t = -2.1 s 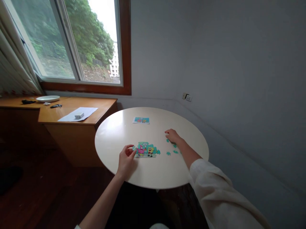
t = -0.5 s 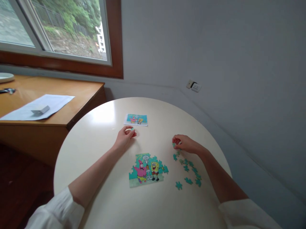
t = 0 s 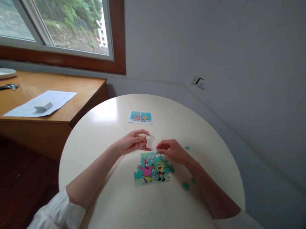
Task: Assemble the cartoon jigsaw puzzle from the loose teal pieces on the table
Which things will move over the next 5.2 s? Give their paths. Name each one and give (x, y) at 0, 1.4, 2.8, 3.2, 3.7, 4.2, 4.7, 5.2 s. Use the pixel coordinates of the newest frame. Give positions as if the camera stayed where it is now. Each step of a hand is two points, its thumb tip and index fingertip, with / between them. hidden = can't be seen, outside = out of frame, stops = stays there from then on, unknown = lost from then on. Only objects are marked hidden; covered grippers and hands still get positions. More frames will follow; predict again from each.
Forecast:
left hand: (146, 137)/(148, 134) (149, 141)/(150, 139) (141, 132)/(135, 131) (141, 133)/(138, 131) (141, 137)/(140, 134) stops
right hand: (158, 151)/(157, 150) (158, 154)/(156, 153) (161, 149)/(161, 150) (160, 147)/(162, 149) (190, 135)/(194, 137) (190, 136)/(194, 140) (183, 135)/(188, 139) (182, 135)/(192, 141)

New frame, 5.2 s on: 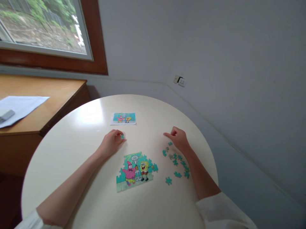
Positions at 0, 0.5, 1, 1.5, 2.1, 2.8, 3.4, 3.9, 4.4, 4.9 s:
teal jigsaw piece: hidden hidden (186, 166) (184, 163) (147, 147) (145, 149) (142, 149) (138, 152) stops
left hand: (126, 139)/(123, 136) (125, 139)/(122, 136) (125, 139)/(122, 136) (124, 139)/(122, 136) (124, 139)/(122, 136) (125, 139)/(123, 136) (124, 139)/(123, 136) (125, 141)/(124, 137) (126, 142)/(125, 137) (137, 156)/(138, 147)
right hand: (164, 133)/(173, 137) (173, 151)/(177, 152) (190, 171)/(182, 168) (187, 168)/(184, 166) (147, 145)/(150, 146) (145, 147)/(144, 145) (142, 149)/(141, 146) (139, 150)/(137, 150) (140, 150)/(138, 150) (140, 150)/(137, 145)

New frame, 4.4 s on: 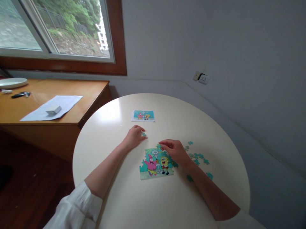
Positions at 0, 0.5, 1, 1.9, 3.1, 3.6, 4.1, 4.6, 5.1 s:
teal jigsaw piece: (159, 147) (158, 147) (158, 148) (159, 149) (160, 147) (153, 148) (142, 150) stops
left hand: (146, 137)/(145, 132) (157, 150)/(158, 143) (157, 149)/(158, 146) (157, 151)/(156, 147) (158, 150)/(158, 145) (156, 152)/(156, 148) (145, 153)/(145, 152) stops
right hand: (161, 145)/(158, 145) (161, 145)/(158, 140) (163, 142)/(160, 140) (163, 147)/(161, 147) (162, 144)/(160, 144) (157, 146)/(154, 144) (158, 147)/(154, 147) stops

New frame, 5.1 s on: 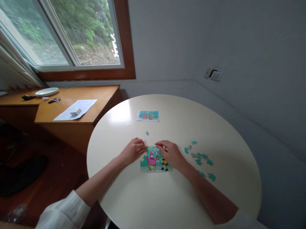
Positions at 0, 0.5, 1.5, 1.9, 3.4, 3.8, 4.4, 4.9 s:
teal jigsaw piece: (147, 134) (147, 134) (147, 134) (147, 133) (149, 136) (149, 136) (149, 136) (142, 139)
left hand: (147, 150)/(148, 150) (148, 151)/(148, 152) (144, 133)/(144, 131) (149, 135)/(149, 132) (146, 137)/(149, 135) (146, 137)/(149, 135) (148, 138)/(150, 135) (142, 140)/(143, 140)
right hand: (158, 146)/(154, 146) (159, 146)/(154, 146) (170, 137)/(171, 139) (172, 137)/(174, 140) (169, 138)/(171, 141) (168, 139)/(170, 141) (168, 139)/(170, 141) (165, 142)/(166, 144)

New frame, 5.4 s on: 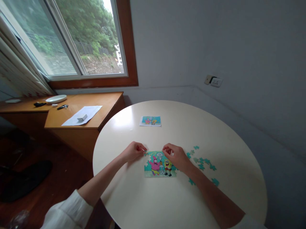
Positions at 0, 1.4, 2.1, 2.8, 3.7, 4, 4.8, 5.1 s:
partly assembled cartoon jigsaw puzzle: (161, 165) (161, 165) (161, 164) (162, 151) stops
teal jigsaw piece: hidden hidden hidden (192, 152) (193, 152) (192, 150) (179, 143) (178, 143)
left hand: (148, 152)/(147, 153) (145, 154)/(145, 148) (161, 187)/(162, 164) (169, 160)/(168, 156) (151, 138)/(150, 140) stops
right hand: (165, 151)/(164, 152) (165, 155)/(162, 156) (169, 144)/(168, 145) (195, 140)/(192, 140) (191, 152)/(193, 150) (191, 152)/(192, 149) (178, 144)/(176, 140) (178, 146)/(175, 142)

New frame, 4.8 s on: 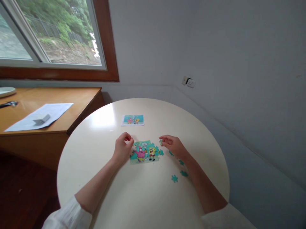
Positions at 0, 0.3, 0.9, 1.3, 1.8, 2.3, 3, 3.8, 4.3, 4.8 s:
teal jigsaw piece: (161, 141) (160, 142) (160, 153) (160, 156) stops
left hand: (132, 139)/(131, 141) (132, 139)/(131, 141) (133, 140)/(133, 142) (147, 156)/(149, 147) (146, 157)/(150, 148) (146, 153)/(148, 148) (139, 143)/(141, 145) (139, 143)/(140, 144) stops
right hand: (161, 143)/(158, 139) (160, 145)/(158, 140) (160, 155)/(160, 153) (160, 157)/(159, 156) (160, 157)/(158, 156) (162, 146)/(165, 147) (162, 154)/(164, 152) (176, 132)/(178, 136) (184, 129)/(185, 133) (176, 133)/(181, 137)

